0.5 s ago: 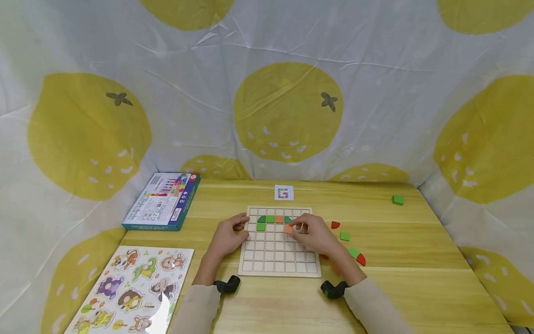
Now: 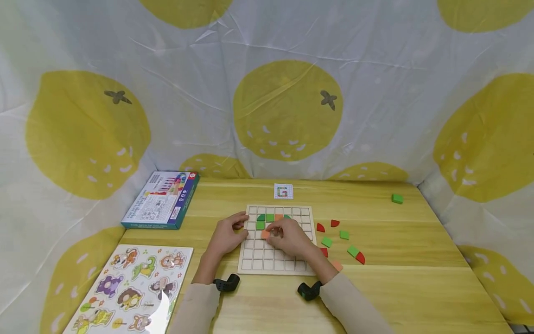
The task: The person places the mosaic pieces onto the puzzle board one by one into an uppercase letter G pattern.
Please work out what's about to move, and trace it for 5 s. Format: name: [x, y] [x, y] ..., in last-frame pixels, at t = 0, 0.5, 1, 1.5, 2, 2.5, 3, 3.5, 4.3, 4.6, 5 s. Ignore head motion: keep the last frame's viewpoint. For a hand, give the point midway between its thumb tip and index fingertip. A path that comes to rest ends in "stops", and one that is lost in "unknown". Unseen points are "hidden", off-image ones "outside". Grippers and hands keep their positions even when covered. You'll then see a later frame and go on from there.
green square tile: [344, 235] [344, 235] [344, 235] [344, 235] [344, 235] [344, 235] [345, 235] [344, 234] [342, 230] [335, 226] [314, 226]
right hand: [261, 235] [255, 234] [254, 235] [269, 231] [303, 231] [334, 233] [343, 236] [341, 237] [340, 233] [331, 231] [311, 230]

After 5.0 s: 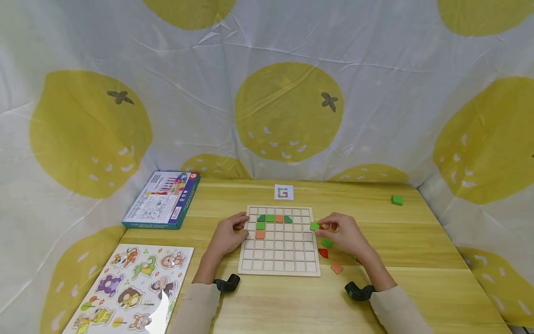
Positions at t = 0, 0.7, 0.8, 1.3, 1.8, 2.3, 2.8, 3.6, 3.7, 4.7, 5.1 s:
green square tile: [315, 226] [279, 234] [276, 235] [263, 243] stops
red quarter-circle tile: [323, 252] [323, 252] [323, 252] [323, 252] [323, 252] [323, 252] [323, 252] [323, 252] [323, 252] [324, 251] [313, 245]
right hand: [311, 230] [276, 238] [272, 239] [258, 245] [254, 245] [255, 245] [271, 239] [315, 239] [316, 239] [321, 255] [310, 250]

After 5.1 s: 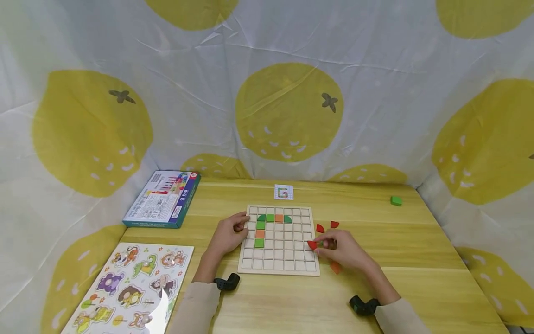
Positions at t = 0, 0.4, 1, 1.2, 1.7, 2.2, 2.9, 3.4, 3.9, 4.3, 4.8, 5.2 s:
red quarter-circle tile: [312, 245] [291, 244] [263, 251] [260, 252] [257, 252] [257, 251] [256, 250] [262, 246] stops
right hand: [310, 249] [289, 249] [260, 255] [257, 256] [254, 256] [254, 256] [254, 254] [269, 248] [310, 242] [322, 245] [327, 245] [328, 242]

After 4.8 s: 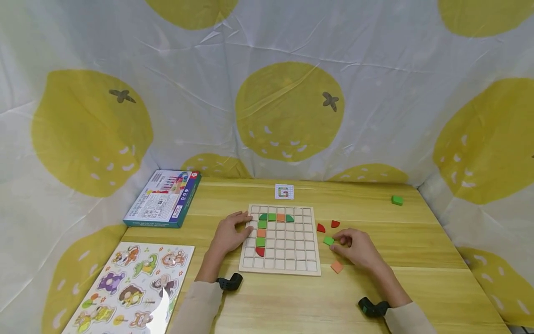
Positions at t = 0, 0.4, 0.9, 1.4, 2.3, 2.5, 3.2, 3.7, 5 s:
green square tile: [329, 240] [329, 238] [324, 236] [306, 234] [274, 240] [274, 241] stops
right hand: [327, 245] [329, 242] [323, 239] [304, 239] [272, 242] [272, 244] [272, 247] [272, 247] [327, 252]

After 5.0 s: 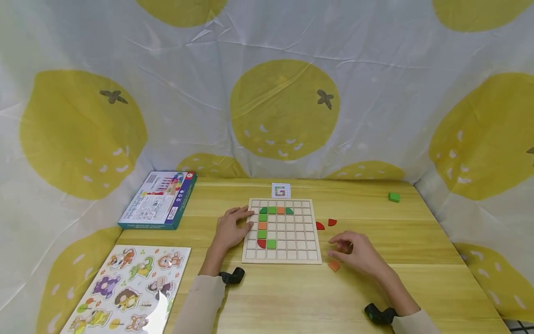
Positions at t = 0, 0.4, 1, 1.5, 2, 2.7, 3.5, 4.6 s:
orange square tile: [335, 265] [335, 265] [336, 260] [335, 257] [327, 244] [298, 241] [282, 243] [281, 243]
right hand: [324, 251] [327, 261] [330, 264] [329, 261] [320, 248] [292, 244] [275, 246] [276, 246]

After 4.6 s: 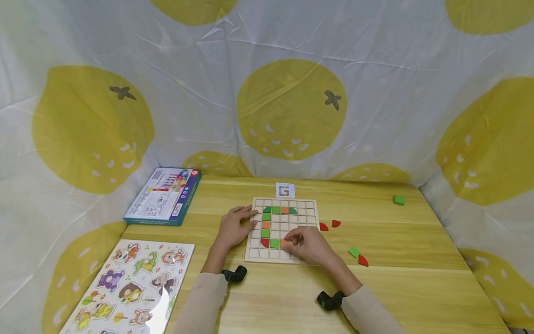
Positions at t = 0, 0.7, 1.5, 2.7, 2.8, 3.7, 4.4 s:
red quarter-circle tile: [336, 223] [336, 223] [336, 223] [336, 225] [336, 225] [327, 227] [304, 236]
right hand: [279, 245] [301, 237] [334, 227] [329, 228] [330, 228] [319, 230] [295, 239]

